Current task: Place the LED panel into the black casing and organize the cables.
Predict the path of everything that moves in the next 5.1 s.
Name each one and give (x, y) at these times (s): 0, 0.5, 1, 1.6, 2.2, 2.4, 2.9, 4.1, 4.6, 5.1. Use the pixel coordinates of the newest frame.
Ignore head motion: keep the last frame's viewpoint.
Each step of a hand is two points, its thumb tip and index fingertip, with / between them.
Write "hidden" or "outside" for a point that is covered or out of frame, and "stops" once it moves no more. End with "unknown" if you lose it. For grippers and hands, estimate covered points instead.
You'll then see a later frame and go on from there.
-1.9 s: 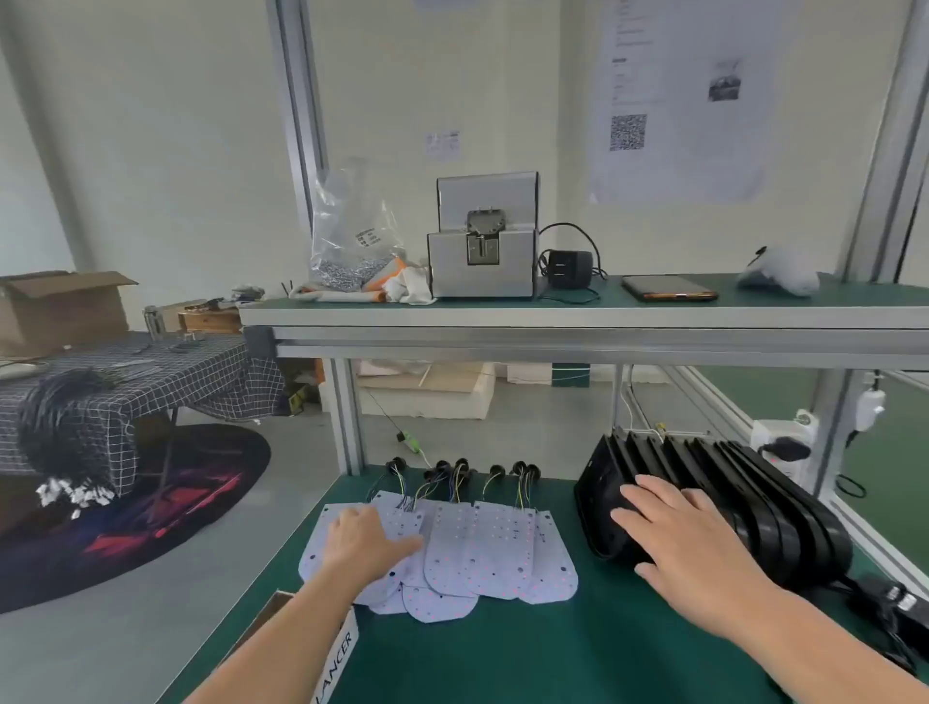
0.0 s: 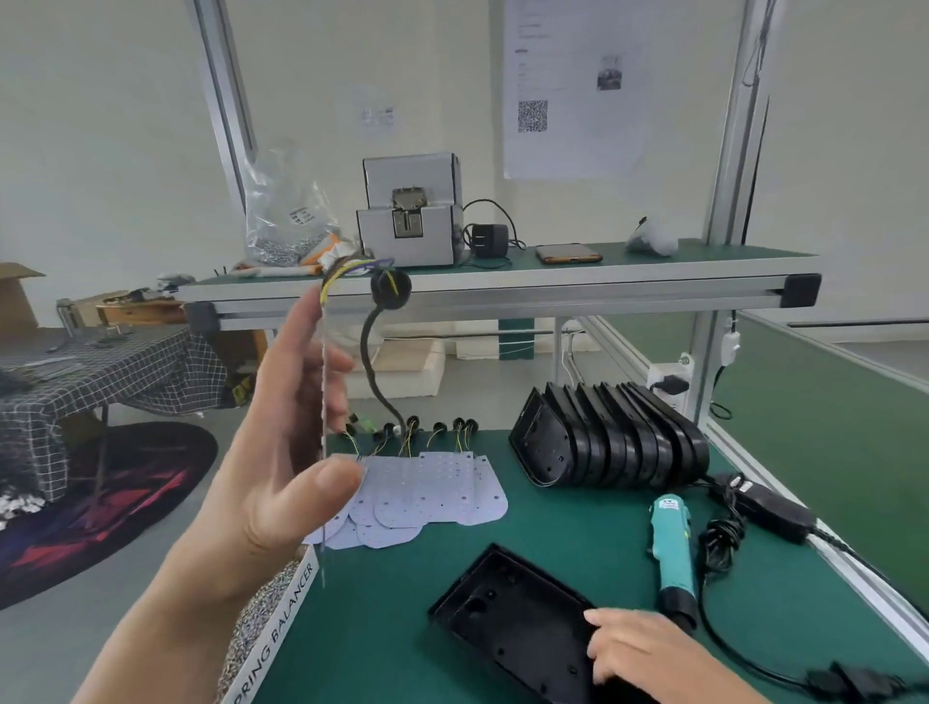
white LED panel with cable: hidden hidden (341, 442) (515, 651) (542, 658) (534, 654) (442, 597) (464, 681) (474, 698) (485, 692)
black plastic casing: hidden (546, 660) (546, 660) (546, 660) (562, 632) (578, 647) (494, 582) (475, 608) (489, 610) (487, 602)

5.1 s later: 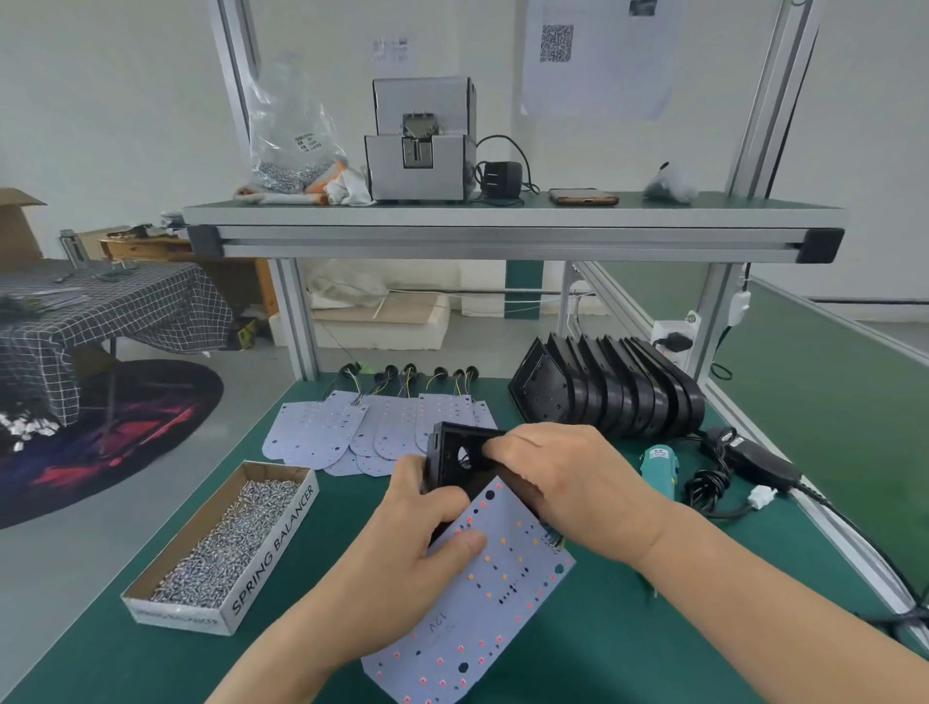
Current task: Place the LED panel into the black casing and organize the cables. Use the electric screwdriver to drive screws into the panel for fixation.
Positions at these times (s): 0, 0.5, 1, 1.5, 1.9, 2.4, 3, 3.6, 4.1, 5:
white LED panel with cable: (469, 592) (465, 601) (476, 574) (489, 588) (499, 545) (475, 525) (498, 508) (499, 554) (465, 555) (471, 532)
black plastic casing: (476, 511) (496, 520) (506, 516) (516, 533) (515, 524) (480, 514) (503, 513) (496, 555) (467, 556) (468, 537)
left hand: (480, 522)/(450, 543) (497, 531)/(457, 550) (502, 507)/(465, 526) (516, 515)/(484, 539) (514, 478)/(482, 502) (470, 453)/(446, 486) (483, 473)/(459, 432) (464, 470)/(471, 446) (472, 488)/(442, 447) (448, 465)/(446, 430)
right hand: (509, 465)/(493, 449) (500, 462)/(484, 394) (510, 452)/(483, 450) (513, 455)/(491, 458) (503, 462)/(479, 459) (533, 474)/(546, 463) (537, 421)/(537, 424) (493, 518)/(476, 510) (498, 502)/(488, 503) (542, 439)/(506, 430)

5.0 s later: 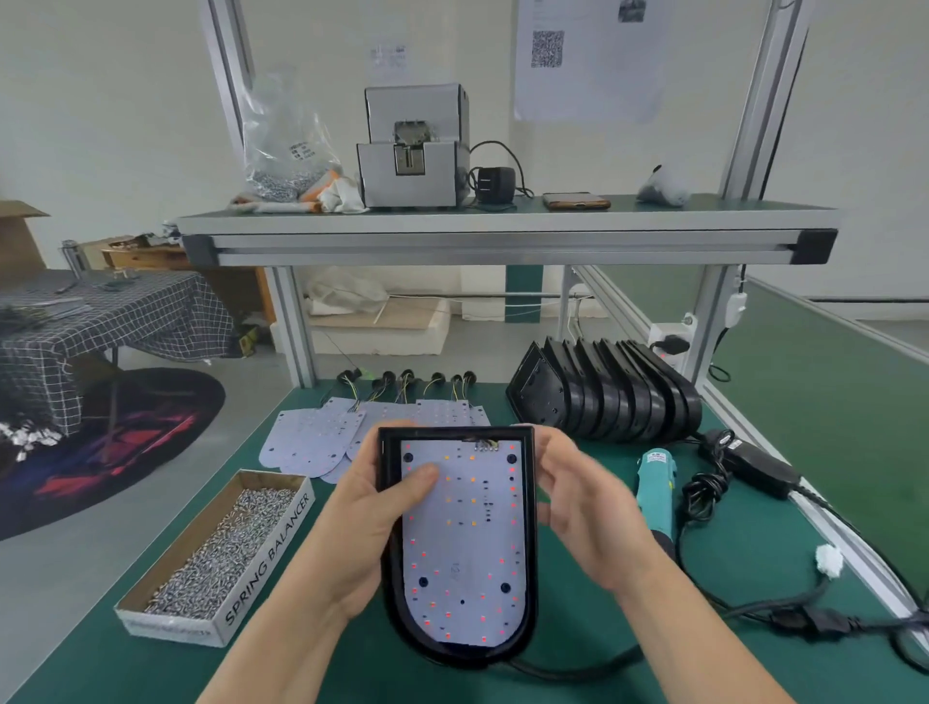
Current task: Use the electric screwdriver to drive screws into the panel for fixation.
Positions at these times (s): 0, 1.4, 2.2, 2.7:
black plastic casing: (460, 544) (417, 496) (449, 492) (428, 528)
left hand: (439, 473)/(438, 437) (353, 450)/(350, 438) (430, 395)/(437, 416) (406, 448)/(414, 464)
right hand: (535, 445)/(500, 436) (410, 378)/(407, 380) (438, 375)/(459, 387) (428, 364)/(451, 377)

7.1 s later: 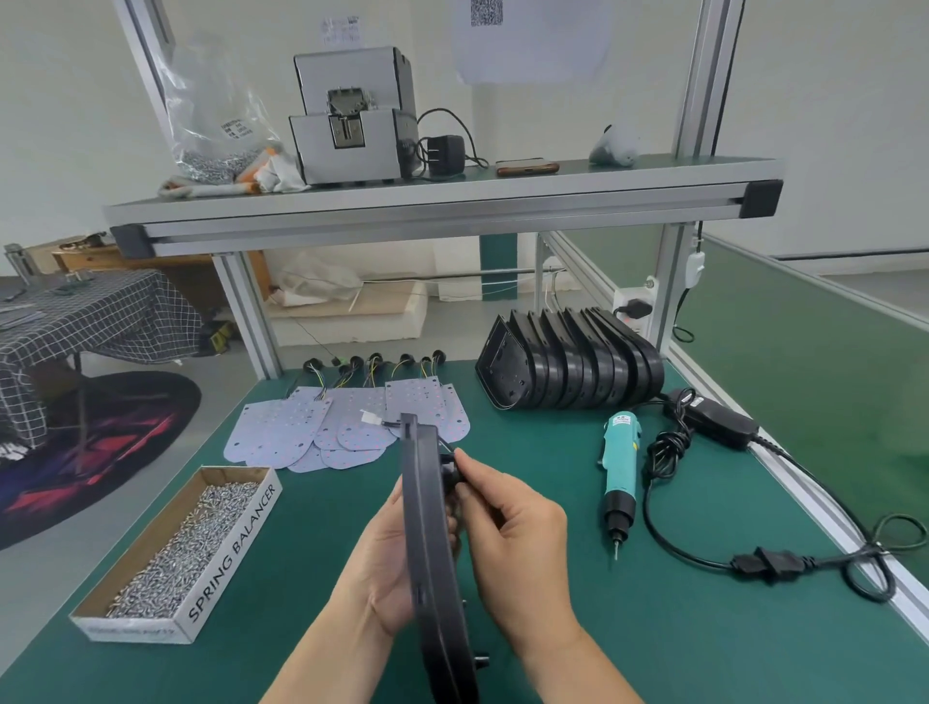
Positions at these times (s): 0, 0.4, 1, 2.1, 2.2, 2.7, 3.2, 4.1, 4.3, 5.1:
white LED panel with cable: hidden (466, 531) (448, 523) (501, 562) (503, 565) (504, 536) (489, 540) (481, 541) (484, 542) (497, 535)
black plastic casing: (436, 566) (466, 531) (448, 523) (503, 562) (505, 563) (504, 534) (490, 537) (481, 538) (484, 538) (494, 531)
teal electric screwdriver: (621, 472) (621, 472) (621, 472) (621, 472) (621, 472) (621, 472) (621, 472) (621, 472) (621, 472) (664, 435)
right hand: (465, 486)/(447, 449) (524, 426)/(492, 446) (487, 485)/(510, 496) (497, 501)/(489, 503) (499, 501)/(491, 508) (495, 470)/(490, 462) (521, 528)/(514, 481) (523, 526)/(512, 496) (515, 517)/(507, 509) (667, 402)/(630, 422)

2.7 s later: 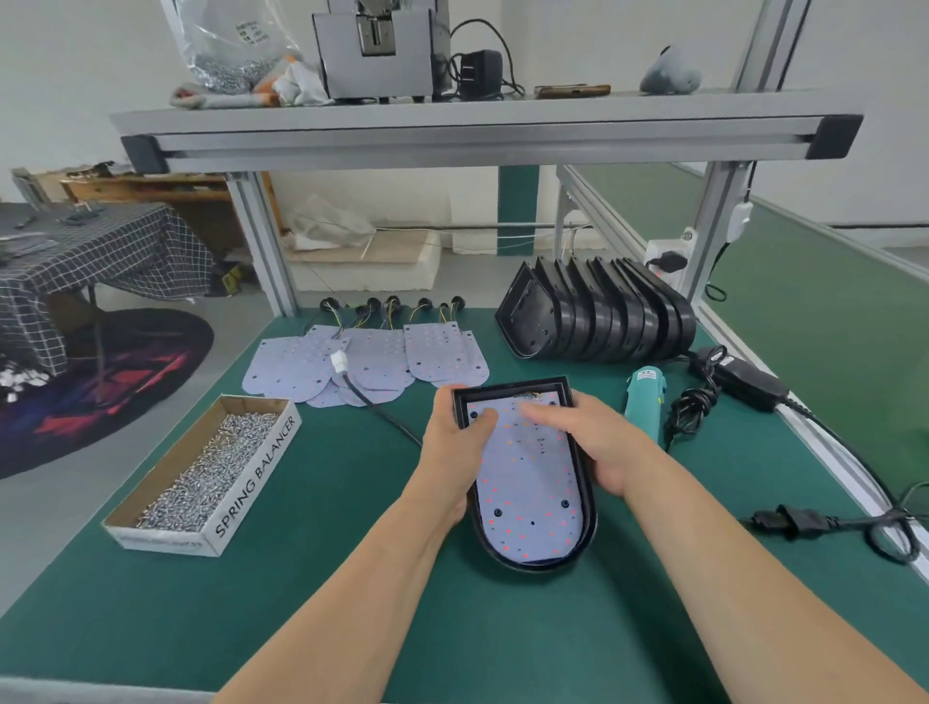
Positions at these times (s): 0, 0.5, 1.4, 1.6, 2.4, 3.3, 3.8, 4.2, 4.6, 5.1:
white LED panel with cable: (525, 476) (507, 480) (501, 479) (505, 480) (519, 471) stops
black plastic casing: (525, 475) (508, 477) (501, 477) (505, 476) (516, 471) stops
teal electric screwdriver: (643, 412) (643, 412) (643, 412) (643, 412) (701, 385) (655, 334) (663, 337) (662, 338) (667, 341) (611, 309)
left hand: (493, 412)/(488, 391) (225, 401)/(242, 398) (273, 399)/(282, 401) (484, 427)/(491, 426) (521, 445)/(529, 442) (518, 437)/(528, 440) (520, 440)/(529, 440) (519, 439)/(529, 439) (524, 427)/(533, 429) (542, 440)/(517, 434)
right hand: (517, 413)/(512, 406) (539, 472)/(535, 426) (541, 469)/(532, 439) (535, 460)/(528, 452) (706, 352)/(663, 371) (618, 300)/(628, 322) (627, 302)/(636, 329) (624, 303)/(634, 327) (635, 305)/(648, 332) (569, 292)/(581, 324)

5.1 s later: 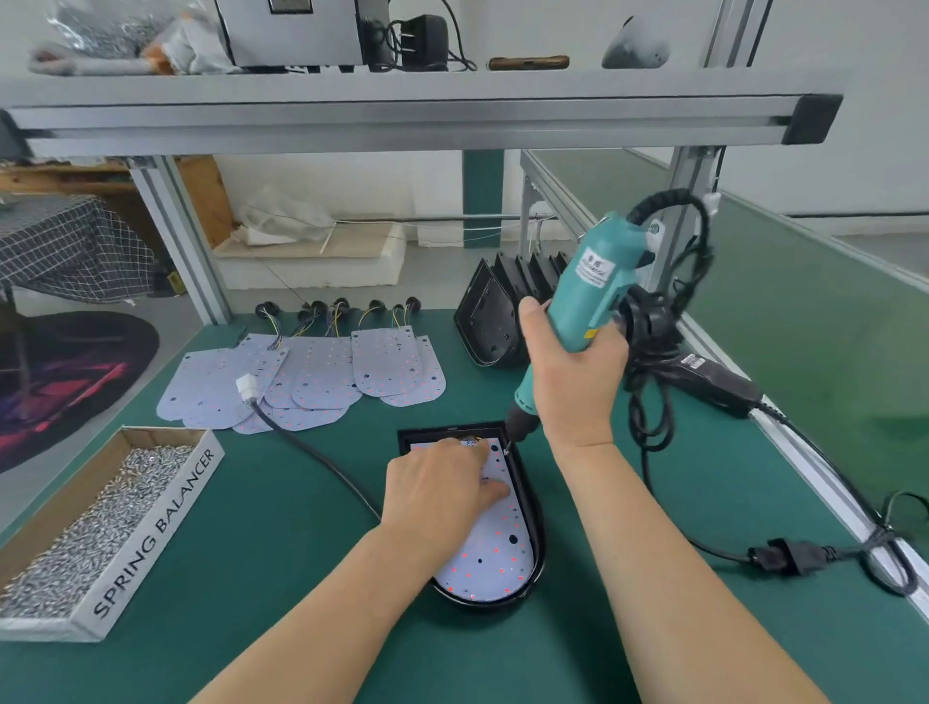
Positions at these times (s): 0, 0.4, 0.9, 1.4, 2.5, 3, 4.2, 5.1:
teal electric screwdriver: (576, 319) (557, 332) (544, 324) (624, 303) (725, 395) (718, 392) (761, 401) (712, 402)
left hand: (504, 466)/(476, 460) (503, 467)/(480, 466) (502, 465)/(486, 450) (495, 460)/(490, 439) (474, 535)/(487, 529) (494, 568)/(523, 562) (502, 594)/(519, 606) (481, 508)/(466, 491)
right hand: (528, 300)/(543, 336) (513, 312)/(531, 344) (497, 314)/(520, 347) (562, 278)/(570, 318) (663, 328)/(667, 366) (677, 334)/(689, 367) (715, 340)/(729, 367) (669, 336)/(684, 365)

